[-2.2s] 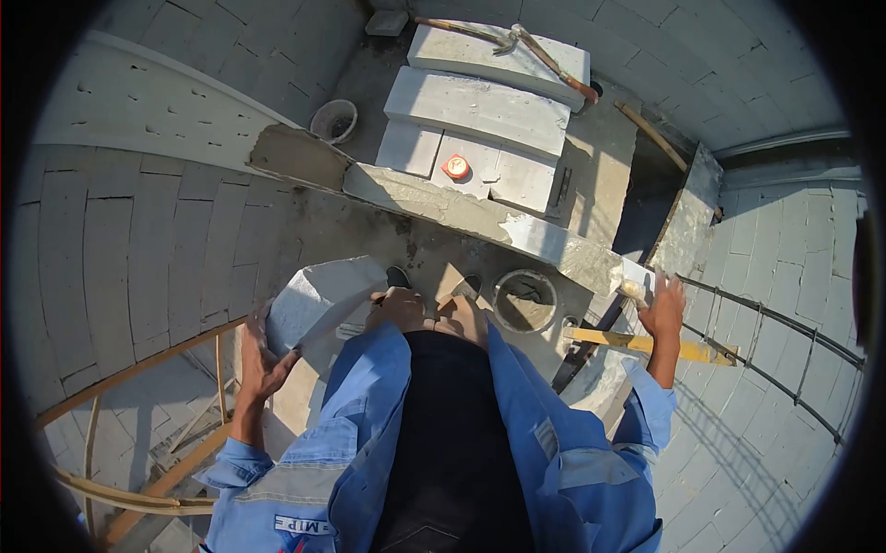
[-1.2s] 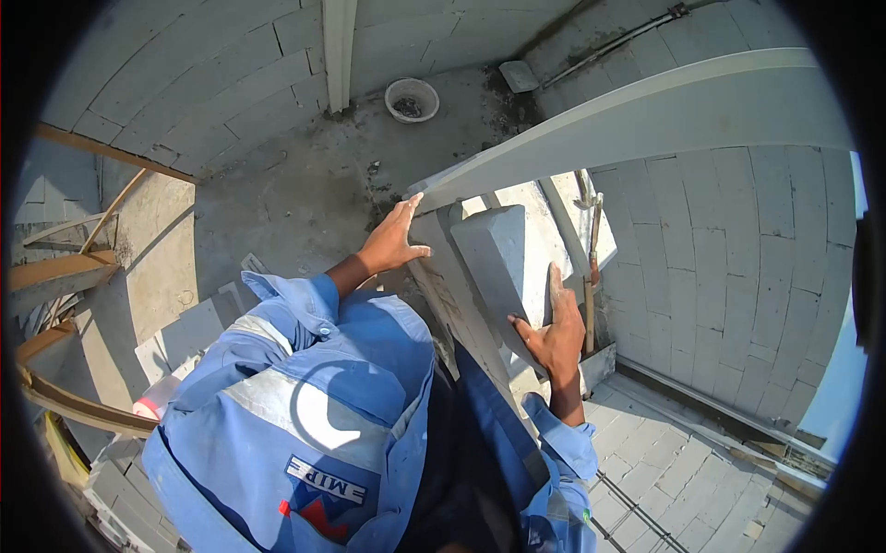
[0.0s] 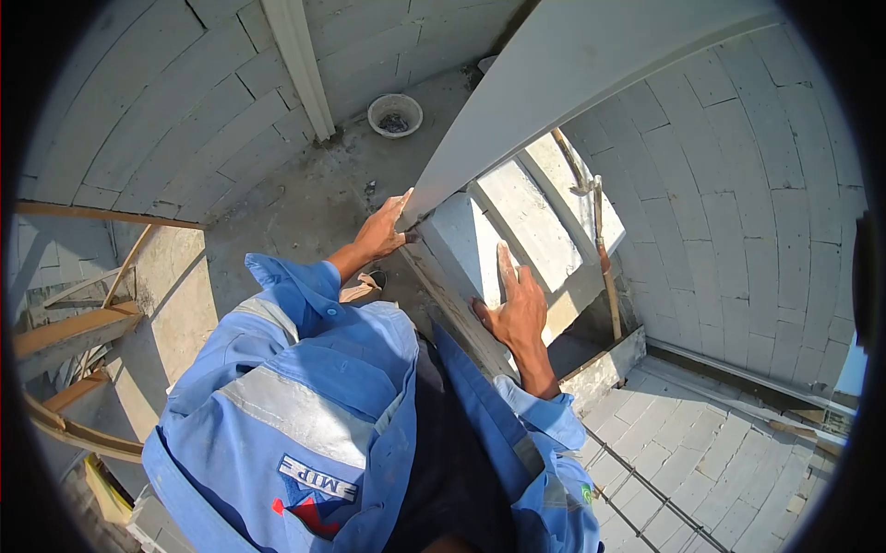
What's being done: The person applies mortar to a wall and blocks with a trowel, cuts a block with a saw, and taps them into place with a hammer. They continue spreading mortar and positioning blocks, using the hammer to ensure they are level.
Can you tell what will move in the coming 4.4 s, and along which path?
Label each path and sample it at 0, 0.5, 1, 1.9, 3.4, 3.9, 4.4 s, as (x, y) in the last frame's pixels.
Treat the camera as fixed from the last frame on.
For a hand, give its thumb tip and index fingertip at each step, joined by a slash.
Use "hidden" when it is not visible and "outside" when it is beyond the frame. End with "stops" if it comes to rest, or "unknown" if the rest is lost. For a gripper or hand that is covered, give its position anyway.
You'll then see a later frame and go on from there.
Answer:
white concrete block: (467, 253) (473, 252) (489, 261) (488, 260) (479, 276) stops
left hand: (415, 237)/(412, 191) (396, 237)/(394, 217) unknown
right hand: (478, 306)/(507, 244) (480, 305)/(504, 246) (482, 303)/(501, 244) (482, 308)/(502, 244) (500, 361)/(547, 306) (490, 339)/(515, 307) (492, 340)/(511, 311)

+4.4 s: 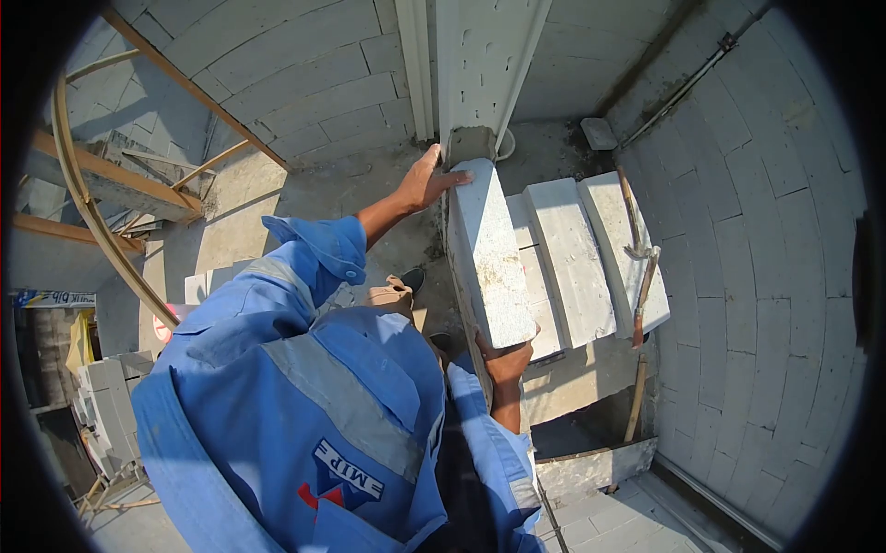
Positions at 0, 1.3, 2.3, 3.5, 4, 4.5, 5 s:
left hand: (467, 176)/(457, 151) (463, 173)/(457, 149) (461, 171)/(457, 148) (448, 169)/(454, 153) (447, 166)/(452, 153) (451, 166)/(456, 150) (462, 166)/(458, 146)
right hand: (477, 328)/(509, 310) (480, 331)/(500, 310) (478, 331)/(506, 309) (480, 330)/(518, 313) (481, 331)/(519, 312) (481, 328)/(522, 311) (469, 330)/(530, 304)

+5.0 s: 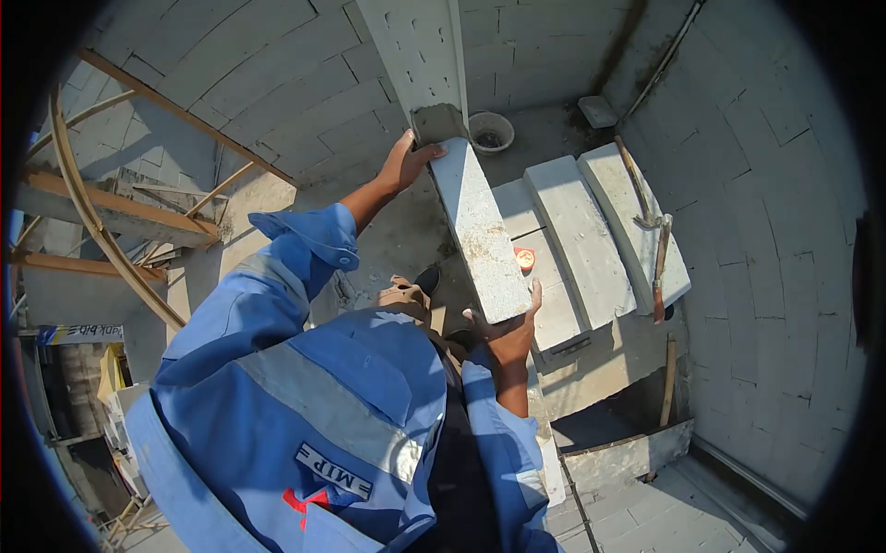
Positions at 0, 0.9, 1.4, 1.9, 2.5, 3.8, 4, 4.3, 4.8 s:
white concrete block: (480, 231) (485, 231) (484, 232) (469, 239) (464, 243) (465, 243) (475, 242) stops
left hand: (440, 150)/(435, 132) (451, 151)/(436, 138) (443, 151)/(436, 134) (438, 148)/(436, 141) (425, 144)/(424, 142) (430, 146)/(429, 142) (428, 146)/(426, 144) (420, 146)/(419, 138) (426, 148)/(421, 148)
right hand: (467, 312)/(528, 279) (480, 315)/(510, 288) (478, 308)/(497, 285) (480, 312)/(520, 291) (476, 308)/(525, 290) (487, 318)/(519, 294) (518, 329)/(544, 295) (605, 259)/(621, 261) (630, 191)/(644, 201)

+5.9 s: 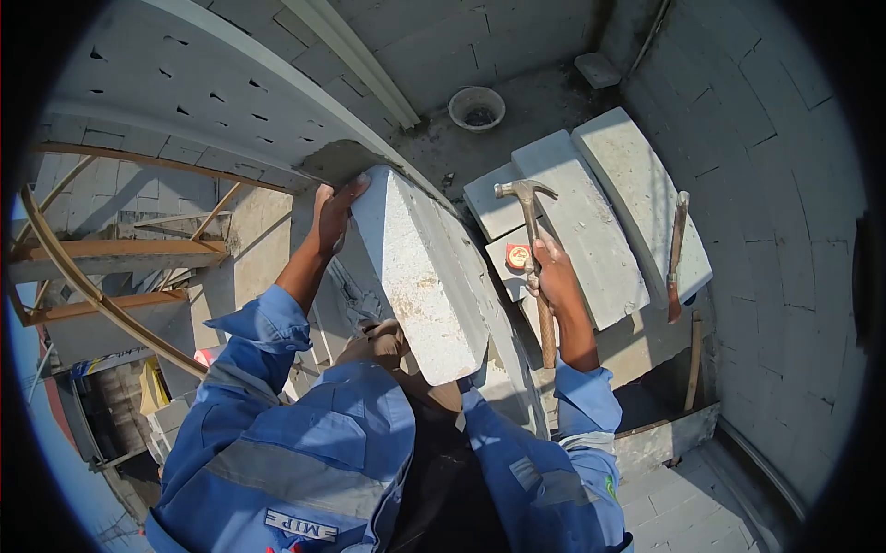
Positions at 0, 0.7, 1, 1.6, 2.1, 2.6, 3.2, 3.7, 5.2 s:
claw hammer with wooden handle: (536, 256) (515, 246) (483, 260) (487, 262) (523, 339) (303, 355) (312, 385) (465, 471) (394, 440)
left hand: (361, 182)/(364, 169) (361, 179)/(366, 167) (363, 178)/(367, 169) (363, 178)/(366, 168) (367, 175)/(366, 159) (379, 172)/(373, 151) (375, 172)/(371, 156) (375, 172)/(373, 155) (379, 175)/(369, 166)
right hand: (537, 241)/(530, 231) (520, 223)/(525, 210) (475, 240)/(472, 228) (481, 241)/(485, 225) (542, 308)/(538, 308) (441, 317)/(439, 267) (437, 336)/(449, 293) (488, 455)/(498, 440) (427, 435)/(445, 427)

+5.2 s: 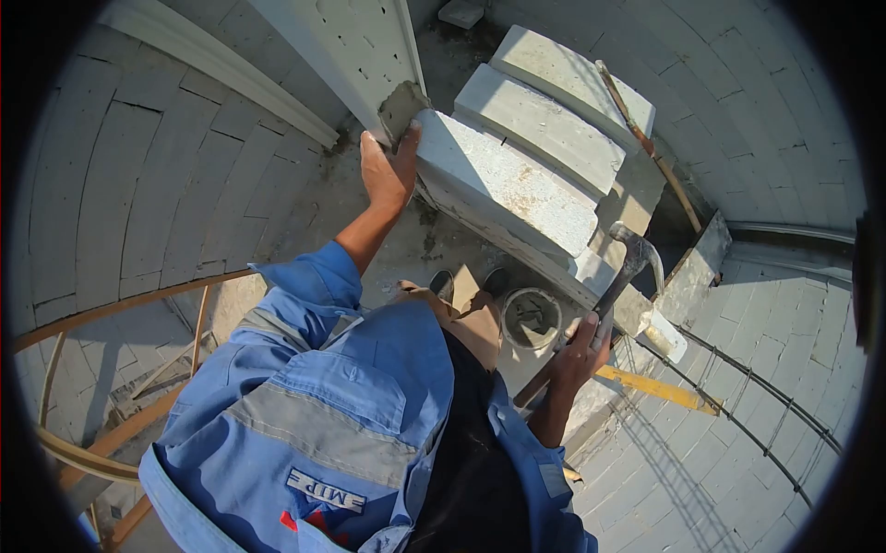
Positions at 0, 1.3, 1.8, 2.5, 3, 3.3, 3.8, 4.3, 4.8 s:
claw hammer with wooden handle: (601, 307) (543, 182) (610, 197) (607, 255) (623, 264) (594, 262) (628, 240) (573, 174) (549, 149)
left hand: (415, 127)/(390, 134) (424, 136)/(389, 138) (425, 136)/(387, 137) (446, 197)/(382, 157) (498, 215)/(527, 152) (502, 215)/(522, 155) (524, 222)/(530, 157) (546, 184)/(522, 147) (545, 186)/(519, 151)
right hand: (591, 316)/(590, 308) (509, 229)/(517, 195) (550, 245)/(574, 209) (590, 291)/(605, 262) (620, 323)/(647, 283) (591, 307)/(614, 271) (632, 251)/(639, 248) (584, 172)/(589, 170) (571, 155)/(578, 153)

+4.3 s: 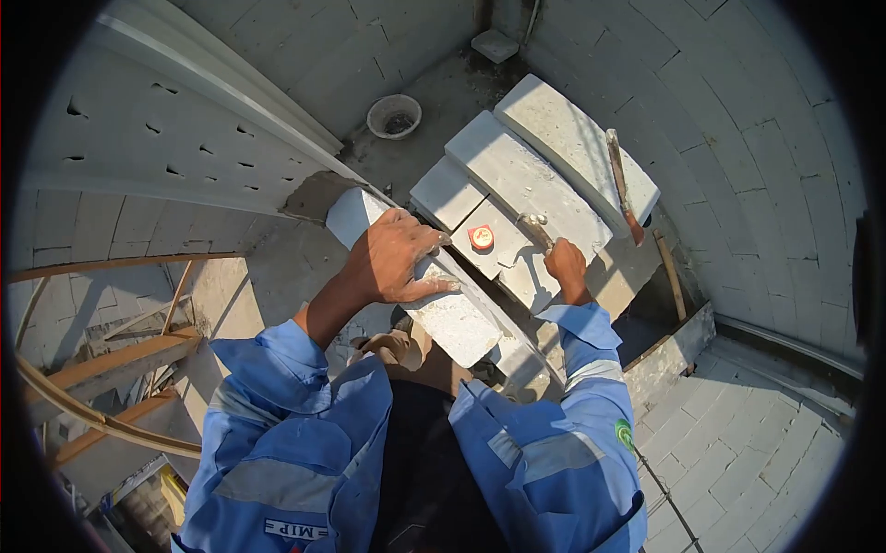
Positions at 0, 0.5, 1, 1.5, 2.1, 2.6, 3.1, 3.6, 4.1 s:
claw hammer with wooden handle: (548, 246) (531, 214) (540, 183) stops
mortar trowel: (542, 455) (542, 455) (542, 455) (542, 455) (531, 440) (444, 482) (472, 405) (458, 440) (476, 384)
left hand: (451, 291)/(442, 243) (451, 291)/(440, 245) (446, 293)/(441, 245) (411, 315)/(415, 288) (340, 337)/(347, 322) (365, 331)/(378, 309) (491, 331)/(495, 274) (487, 322)/(489, 286) (497, 277)/(486, 225)
right hand: (549, 253)/(557, 252) (540, 233)/(550, 231) (573, 276)/(590, 266) (547, 447)/(577, 427) (562, 441)/(574, 434) (451, 437)/(452, 433) (476, 386)/(462, 373) (423, 427)/(428, 433) (455, 371)/(455, 375)

